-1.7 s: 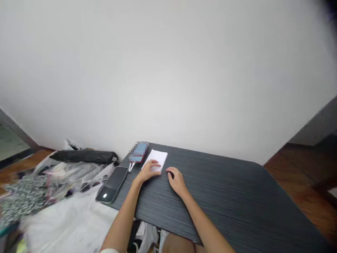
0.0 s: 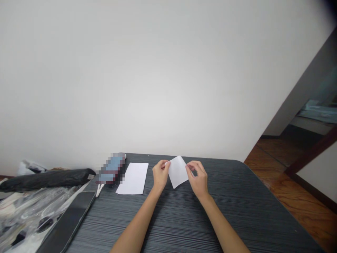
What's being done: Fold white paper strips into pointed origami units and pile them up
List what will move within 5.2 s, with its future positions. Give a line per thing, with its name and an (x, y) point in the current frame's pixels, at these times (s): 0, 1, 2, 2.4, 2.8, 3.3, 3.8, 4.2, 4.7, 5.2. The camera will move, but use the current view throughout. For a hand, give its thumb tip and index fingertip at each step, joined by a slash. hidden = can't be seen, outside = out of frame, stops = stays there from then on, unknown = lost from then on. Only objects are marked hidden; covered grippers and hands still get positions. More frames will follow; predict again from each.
white paper sheet: (178, 171) (180, 181) (182, 182) (182, 182) (183, 181) (180, 177) (174, 171) (166, 164) (178, 169) (184, 176)
left hand: (171, 163)/(170, 164) (179, 169)/(179, 167) (179, 169)/(182, 169) (179, 169)/(182, 170) (178, 167)/(180, 168) (173, 164)/(175, 164) (166, 161)/(168, 161) (156, 158)/(158, 157) (173, 165)/(175, 164) (176, 171)/(179, 170)
right hand: (188, 168)/(186, 166) (187, 169)/(185, 168) (186, 169)/(185, 170) (186, 170)/(185, 169) (189, 167)/(187, 171) (184, 171)/(181, 174) (181, 175)/(181, 179) (186, 171)/(185, 176) (186, 169)/(184, 171) (190, 171)/(187, 170)

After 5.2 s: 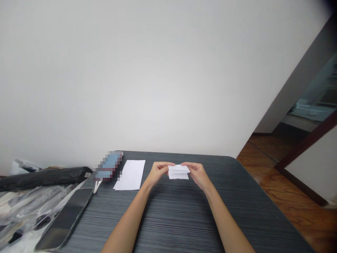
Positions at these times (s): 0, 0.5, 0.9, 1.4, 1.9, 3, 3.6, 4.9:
white paper sheet: (179, 171) (179, 164) (177, 169) (178, 171) (179, 173) (178, 173) (181, 171) (179, 174)
left hand: (171, 167)/(174, 166) (174, 167)/(175, 160) (175, 166)/(178, 164) (176, 168)/(178, 166) (175, 169)/(177, 167) (175, 167)/(174, 169) (179, 171)/(179, 177) (175, 168)/(177, 171)
right hand: (185, 167)/(182, 165) (187, 162)/(188, 156) (183, 166)/(183, 164) (183, 165)/(183, 163) (183, 167)/(181, 165) (182, 167)/(180, 166) (186, 164)/(184, 163) (183, 165)/(181, 166)

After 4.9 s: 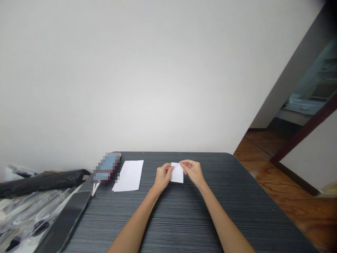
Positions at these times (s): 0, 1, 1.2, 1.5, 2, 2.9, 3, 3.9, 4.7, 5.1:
left hand: (173, 166)/(175, 169) (174, 167)/(175, 169) (174, 166)/(174, 167) (173, 165)/(175, 168) (172, 165)/(174, 168) (172, 166)/(175, 168) (173, 167)/(174, 169) (171, 166)/(173, 169) (170, 167)/(173, 166) (171, 178)/(173, 180)
right hand: (180, 164)/(179, 164) (177, 165)/(177, 163) (177, 167)/(175, 164) (178, 168)/(173, 165) (180, 171)/(173, 168) (178, 174)/(172, 173) (178, 174)/(172, 173) (175, 171)/(174, 165) (179, 167)/(176, 167) (180, 180)/(177, 182)

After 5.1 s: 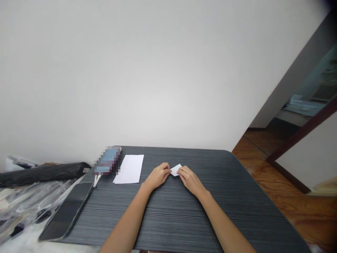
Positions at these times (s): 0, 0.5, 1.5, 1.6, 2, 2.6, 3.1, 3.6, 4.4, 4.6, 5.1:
left hand: (171, 172)/(173, 174) (170, 169)/(171, 171) (168, 169)/(169, 170) (168, 169)/(170, 170) (170, 170)/(170, 172) (171, 167)/(169, 170) (174, 169)/(171, 169) (170, 167)/(172, 168) (177, 169)/(177, 166) (178, 170)/(176, 163) (178, 172)/(178, 165)
right hand: (180, 175)/(176, 176) (178, 169)/(179, 173) (179, 169)/(180, 174) (179, 168)/(181, 174) (180, 168)/(180, 172) (180, 169)/(180, 171) (180, 171)/(177, 167) (188, 170)/(183, 163) (179, 167)/(177, 162) (180, 168)/(179, 160) (179, 167)/(177, 168)

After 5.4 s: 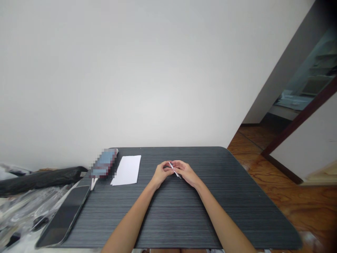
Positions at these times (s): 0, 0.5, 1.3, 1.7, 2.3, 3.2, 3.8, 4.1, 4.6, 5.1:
white paper sheet: (174, 170) (174, 178) (176, 171) (175, 171) (177, 173) (177, 176) (178, 174) (177, 174) (176, 174) (174, 173)
left hand: (175, 172)/(173, 162) (173, 167)/(173, 163) (174, 169)/(175, 165) (174, 167)/(174, 163) (175, 168)/(173, 166) (179, 185)/(179, 174) (177, 178)/(178, 177) (178, 180)/(179, 175) (172, 172)/(171, 174) (170, 171)/(169, 169)
right hand: (174, 169)/(172, 164) (173, 171)/(169, 167) (175, 166)/(175, 165) (174, 166)/(174, 164) (173, 168)/(175, 168) (178, 171)/(175, 171) (179, 181)/(176, 177) (180, 174)/(178, 177) (182, 172)/(184, 176) (182, 177)/(172, 173)

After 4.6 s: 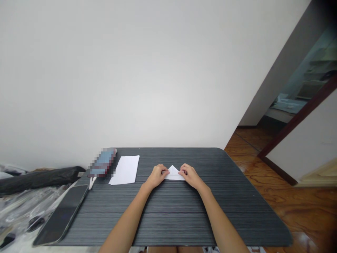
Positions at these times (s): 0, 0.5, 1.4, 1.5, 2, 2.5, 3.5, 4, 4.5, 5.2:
white paper sheet: (174, 174) (172, 173) (170, 171) (168, 170) (170, 169) (170, 172) (170, 171) (169, 170) (172, 170) (170, 167)
left hand: (169, 172)/(169, 173) (168, 171)/(167, 169) (166, 172)/(167, 168) (166, 172)/(166, 165) (166, 169)/(167, 169) (165, 173)/(166, 176) (165, 173)/(171, 174) (160, 173)/(165, 171) (168, 175)/(167, 171) (164, 165)/(167, 168)
right hand: (180, 172)/(181, 175) (179, 177)/(170, 173) (175, 169)/(177, 166) (174, 168)/(176, 164) (175, 168)/(174, 169) (175, 171)/(174, 175) (175, 170)/(172, 170) (181, 172)/(177, 169) (180, 169)/(178, 168) (177, 168)/(176, 168)

